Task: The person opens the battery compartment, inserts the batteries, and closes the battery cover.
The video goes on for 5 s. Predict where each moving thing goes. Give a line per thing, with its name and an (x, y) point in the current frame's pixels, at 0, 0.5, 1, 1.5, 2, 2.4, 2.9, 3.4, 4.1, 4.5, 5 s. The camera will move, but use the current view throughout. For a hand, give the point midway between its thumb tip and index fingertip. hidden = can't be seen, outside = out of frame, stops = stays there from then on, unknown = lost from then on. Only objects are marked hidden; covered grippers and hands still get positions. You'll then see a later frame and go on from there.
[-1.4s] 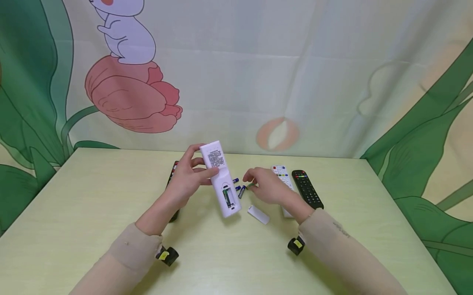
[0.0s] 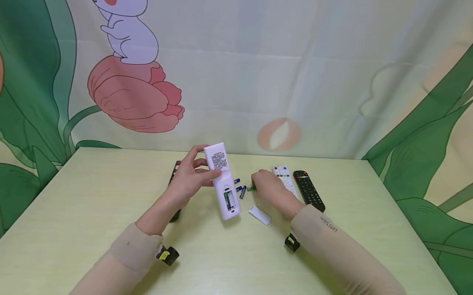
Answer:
white remote control: (222, 181) (223, 181) (223, 182) (224, 181) (223, 179) (222, 178) (223, 177) (223, 176) (221, 173) (223, 168) (225, 168)
green battery: (227, 200) (227, 201) (227, 201) (229, 200) (229, 198) (230, 196) (232, 195) (232, 194) (232, 190) (234, 185) (236, 185)
green battery: (252, 188) (253, 186) (252, 178) (252, 177) (246, 184) (241, 190) (238, 193) (236, 191) (236, 189) (240, 182) (242, 183)
left hand: (214, 159) (214, 160) (215, 159) (215, 159) (214, 157) (212, 155) (212, 155) (211, 154) (208, 152) (211, 148) (213, 148)
right hand: (250, 184) (250, 181) (248, 176) (247, 177) (244, 183) (239, 188) (238, 193) (234, 194) (235, 191) (237, 183) (237, 178)

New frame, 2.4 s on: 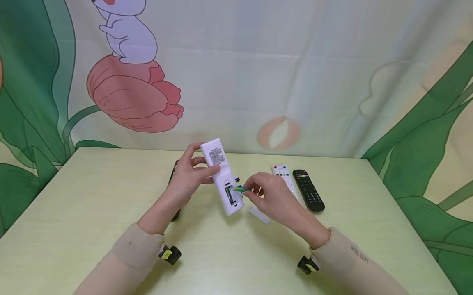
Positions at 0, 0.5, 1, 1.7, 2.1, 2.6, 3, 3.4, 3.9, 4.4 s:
white remote control: (222, 177) (222, 176) (222, 176) (220, 172) (223, 167) (224, 167) stops
green battery: (229, 195) (231, 194) (232, 193) (231, 189) (234, 184) (236, 184) stops
right hand: (239, 188) (238, 192) (234, 193) (235, 190) (237, 182) stops

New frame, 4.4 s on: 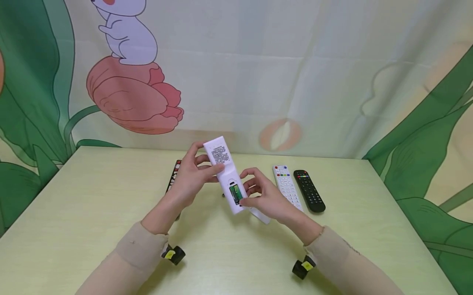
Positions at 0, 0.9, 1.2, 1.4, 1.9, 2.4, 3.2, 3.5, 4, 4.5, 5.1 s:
white remote control: (225, 175) (223, 177) (223, 177) (224, 179) (224, 181) (225, 181) (227, 183) (227, 184) (229, 185) (232, 185) (233, 185)
green battery: (234, 194) (231, 197) (231, 197) (231, 198) (229, 201) (228, 201) (230, 203) (230, 203) (230, 203) hidden hidden
green battery: (237, 193) (236, 196) (235, 196) (234, 197) (233, 200) (233, 201) (234, 202) (234, 202) hidden hidden hidden
white battery cover: (260, 215) (260, 215) (260, 215) (260, 215) (260, 217) (262, 214) (252, 199) (245, 205) stops
left hand: (215, 153) (214, 155) (212, 155) (212, 156) (212, 158) (214, 157) (216, 158) (217, 159) (219, 160) stops
right hand: (235, 185) (240, 191) (243, 200) (245, 204) (247, 207) (248, 200) (241, 186) (235, 192) (233, 196) (233, 193) (235, 186)

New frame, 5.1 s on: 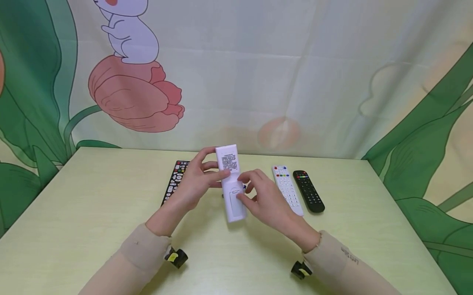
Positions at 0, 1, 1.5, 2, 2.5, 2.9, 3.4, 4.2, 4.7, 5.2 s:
white remote control: (231, 184) (232, 184) (230, 182) (230, 179) (231, 177) (232, 174) (229, 173) (217, 178) (211, 187) (207, 194)
white battery cover: (236, 203) (237, 205) (236, 202) (237, 197) (239, 196) (241, 192) hidden hidden hidden hidden
left hand: (221, 159) (222, 160) (219, 158) (217, 156) (218, 156) (220, 156) (222, 153) (215, 158) (213, 166) (211, 172)
right hand: (233, 184) (234, 181) (232, 184) (228, 187) (230, 186) (230, 184) (227, 184) (229, 196) (232, 199) (234, 196)

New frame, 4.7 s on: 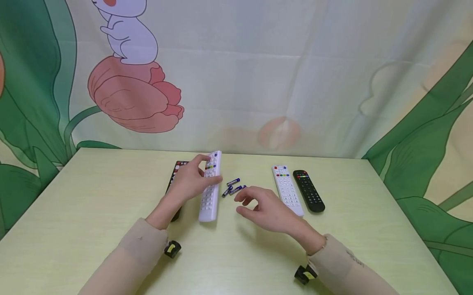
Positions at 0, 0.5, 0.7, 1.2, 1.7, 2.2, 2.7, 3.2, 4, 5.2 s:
white remote control: (211, 187) (207, 194) stops
left hand: (213, 166) (211, 172) (210, 174) (210, 179) (209, 178) (209, 175) (210, 172) (219, 175) (225, 183) (226, 186)
right hand: (232, 199) (234, 196) (236, 195) (236, 196) (236, 196) (246, 188) (260, 176) (263, 174) (267, 176) (262, 163)

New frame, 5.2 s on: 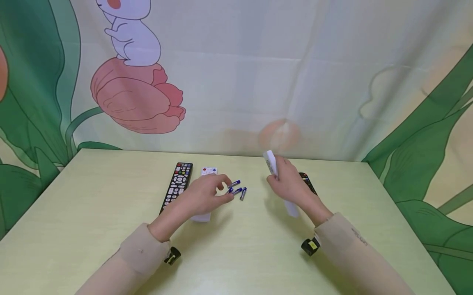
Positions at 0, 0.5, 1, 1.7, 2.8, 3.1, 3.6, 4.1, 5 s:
white remote control: (281, 184) (270, 182) (267, 182) (261, 185) (253, 193) stops
white battery cover: hidden (276, 202) (270, 203) (260, 204) (249, 212) (248, 211) (245, 212) stops
left hand: (228, 186) (228, 186) (228, 186) (230, 188) (241, 202) stops
right hand: (262, 164) (256, 164) (256, 163) (254, 165) (250, 171) stops

